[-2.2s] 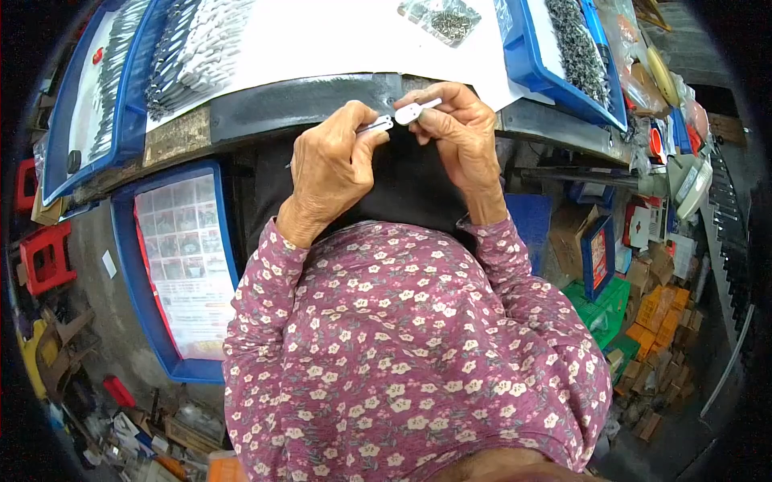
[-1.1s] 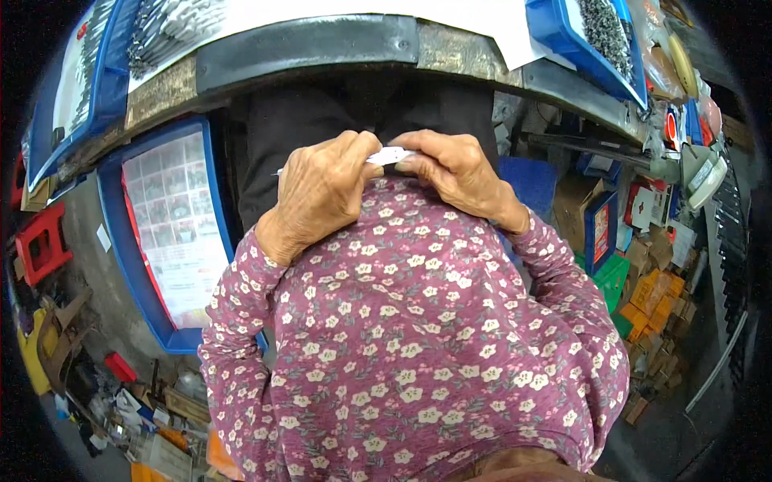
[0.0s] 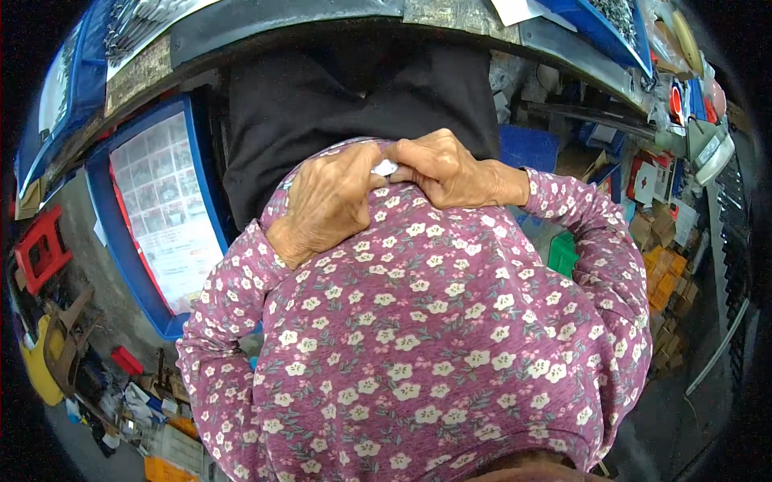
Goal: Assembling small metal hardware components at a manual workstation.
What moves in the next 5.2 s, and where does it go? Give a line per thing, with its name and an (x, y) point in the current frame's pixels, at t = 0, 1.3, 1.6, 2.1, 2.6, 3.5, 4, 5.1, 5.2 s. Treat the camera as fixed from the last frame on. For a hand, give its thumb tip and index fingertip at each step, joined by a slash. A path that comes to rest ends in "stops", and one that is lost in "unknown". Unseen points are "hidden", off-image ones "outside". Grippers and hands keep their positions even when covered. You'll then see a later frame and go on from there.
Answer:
pair of metal compass legs: hidden hidden hidden (291, 179) (285, 171) (336, 89) (341, 54) outside outside
white plastic compass head: (385, 167) (387, 166) (388, 165) (388, 163) (389, 158) (368, 75) (380, 37) outside outside
left hand: (380, 177)/(377, 159) (382, 172)/(378, 160) (381, 171)/(376, 162) (379, 171)/(373, 162) (380, 164)/(372, 159) (359, 87)/(352, 82) (372, 49)/(367, 42) outside outside
right hand: (399, 179)/(391, 167) (393, 178)/(394, 163) (393, 176)/(396, 161) (394, 171)/(388, 155) (397, 168)/(388, 151) outside outside outside outside

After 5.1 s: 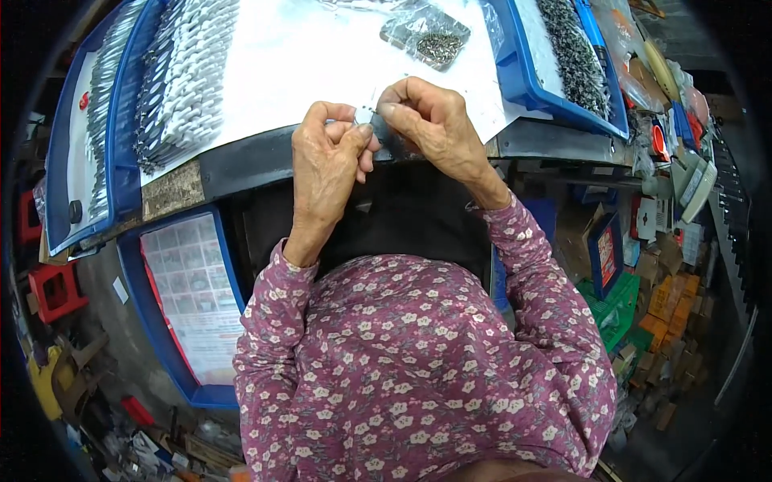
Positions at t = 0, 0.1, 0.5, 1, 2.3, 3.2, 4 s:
pair of metal compass legs: (357, 125) (357, 127) (369, 131) (370, 134) (370, 133) (372, 135) (369, 141)
white plastic compass head: (364, 114) (364, 116) (372, 117) (374, 120) (374, 119) (376, 122) (377, 126)
left hand: (367, 124)/(360, 117) (367, 125)/(360, 119) (374, 129)/(365, 127) (377, 130)/(369, 127) (378, 129)/(370, 124) (378, 134)/(368, 129) (376, 137)/(370, 137)
right hand: (387, 108)/(384, 112) (386, 109)/(383, 112) (387, 111)/(390, 113) (415, 78)/(417, 87) (441, 44)/(440, 46) (398, 115)/(399, 113) (394, 122)/(398, 118)

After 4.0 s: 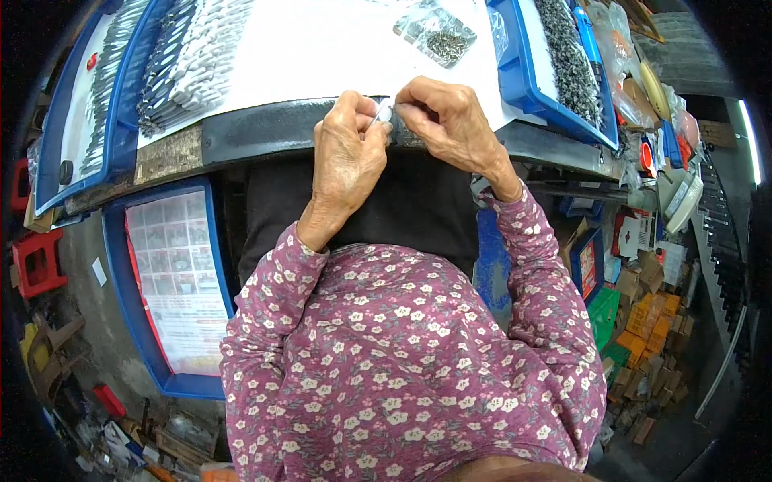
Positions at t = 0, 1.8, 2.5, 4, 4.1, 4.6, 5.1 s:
pair of metal compass legs: (375, 124) (370, 125) (363, 131) hidden hidden (344, 132) (304, 105)
white plastic compass head: (385, 111) (375, 113) (371, 122) (375, 125) (375, 119) (356, 118) (315, 103)
left hand: (382, 121)/(376, 120) (370, 124)/(364, 119) (370, 130)/(366, 132) (375, 120)/(365, 137) (375, 116)/(366, 131) (351, 127)/(346, 120) (317, 115)/(324, 96)
right hand: (402, 108)/(406, 105) (393, 112)/(395, 120) (384, 106)/(367, 112) (388, 109)/(373, 117) (389, 104)/(371, 112) (376, 112)/(360, 90) (351, 104)/(335, 96)

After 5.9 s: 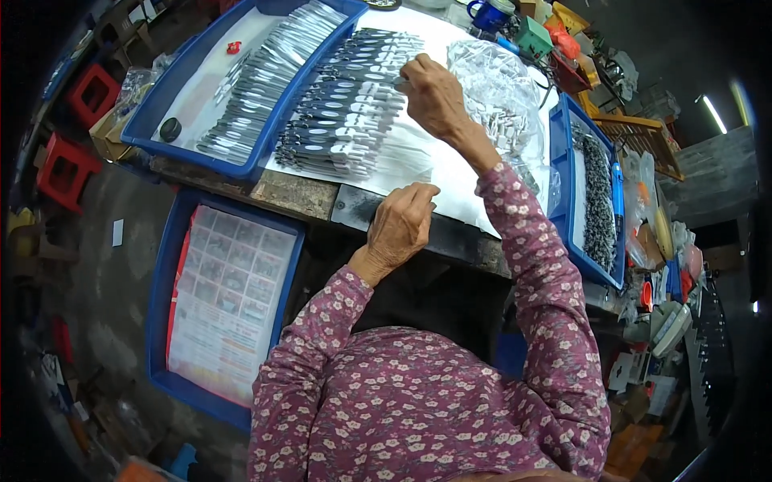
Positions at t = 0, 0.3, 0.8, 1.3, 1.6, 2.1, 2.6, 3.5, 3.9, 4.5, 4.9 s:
pair of metal compass legs: (386, 82) (361, 79) (361, 83) (361, 83) (361, 83) hidden hidden hidden hidden hidden hidden
white plastic compass head: (404, 83) (378, 80) (385, 84) (385, 84) (385, 84) hidden hidden hidden hidden hidden hidden
plain metal compass leg: hidden hidden hidden hidden hidden hidden hidden (301, 128) (434, 238) (445, 264) (441, 270)
metal compass leg with needle: hidden hidden hidden hidden hidden hidden hidden (583, 207) (566, 219) (450, 265) (446, 271)
left hand: (427, 205)/(433, 193) (426, 207)/(432, 195) (418, 209)/(425, 199) (223, 102)/(226, 96) (214, 123)/(217, 118) (198, 121)/(198, 115) (186, 117)/(183, 117) (250, 112)/(258, 104) (421, 191)/(427, 184) (451, 229)/(447, 231) (449, 231)/(444, 237)
right hand: (400, 83)/(407, 78) (377, 83)/(381, 75) (384, 84)/(381, 76) (421, 101)/(424, 99) (444, 145)/(448, 143) (491, 197)/(499, 194) (573, 201)/(573, 199) (590, 197)/(587, 203) (575, 205)/(567, 202) (449, 252)/(451, 217) (445, 254)/(445, 220)

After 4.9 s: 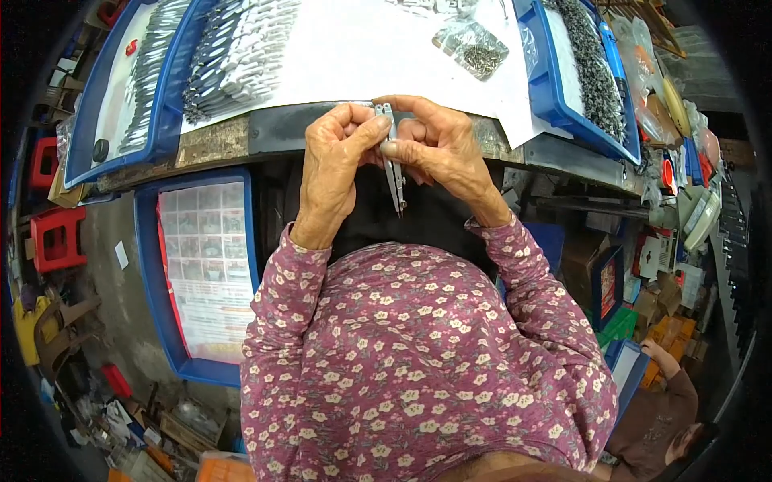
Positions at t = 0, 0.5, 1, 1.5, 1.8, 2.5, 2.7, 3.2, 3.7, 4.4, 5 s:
plain metal compass leg: (388, 165) (388, 165) (383, 161) (400, 110) (401, 116) (381, 112) (382, 110) (393, 114) (391, 130) (388, 243) hidden
metal compass leg with needle: (396, 165) (395, 165) (387, 163) (406, 112) (405, 119) (385, 114) (388, 113) (398, 116) (395, 133) (389, 245) hidden
white plastic compass head: hidden hidden hidden hidden hidden (413, 9) (413, 44) (417, 100) (409, 121) (404, 240) (408, 265)
left hand: (382, 116)/(382, 125) (387, 120)/(388, 130) (405, 125)/(403, 132) (401, 114)/(391, 113) (399, 123)/(389, 118) (382, 120)/(374, 116) (382, 118)/(376, 113) (392, 124)/(386, 118) (394, 137)/(388, 133) (393, 248)/(389, 235) (402, 272)/(398, 260)
right hand: (385, 145)/(380, 105) (398, 122)/(382, 108) (409, 115)/(400, 112) (420, 60)/(414, 63) (405, 4)/outside (418, 17)/(421, 19) (419, 39)/(415, 40) (437, 83)/(426, 87) (429, 105)/(421, 112) (410, 246)/(405, 236) (412, 273)/(409, 259)

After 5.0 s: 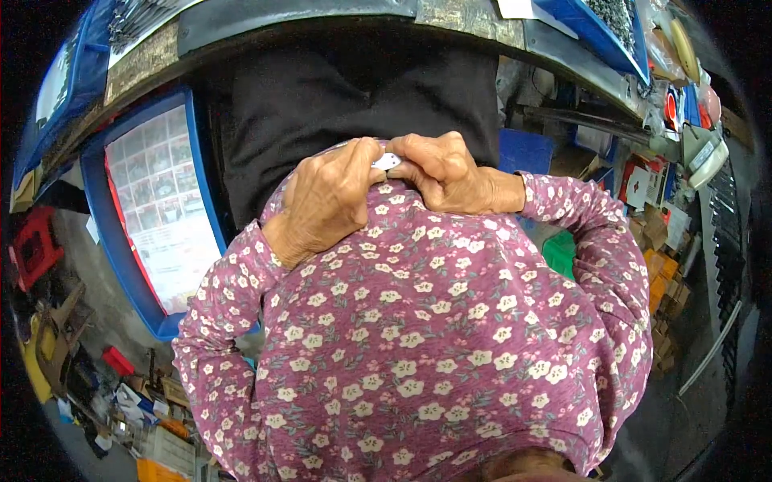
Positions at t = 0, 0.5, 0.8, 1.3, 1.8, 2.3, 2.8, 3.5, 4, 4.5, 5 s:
plain metal compass leg: hidden hidden hidden hidden hidden hidden hidden hidden (335, 66) (333, 46) hidden
metal compass leg with needle: hidden hidden hidden hidden hidden hidden hidden hidden (338, 69) (336, 49) hidden
white plastic compass head: (387, 161) (389, 166) (392, 171) (391, 167) (393, 174) (390, 166) (390, 171) (381, 121) (376, 46) (377, 22) (384, 6)
left hand: (380, 172)/(374, 156) (384, 176)/(378, 163) (387, 179)/(383, 164) (378, 177)/(380, 164) (382, 182)/(381, 173) (379, 174)/(380, 165) (377, 178)/(373, 169) (372, 132)/(365, 126) (364, 59)/(364, 52) (369, 35)/(366, 28) (372, 22)/(372, 16)
right hand: (393, 171)/(388, 154) (393, 175)/(394, 162) (396, 181)/(401, 169) (396, 177)/(398, 163) (396, 183)/(404, 171) (394, 175)/(400, 163) (392, 185)/(388, 161) (412, 107)/(404, 104) outside outside outside

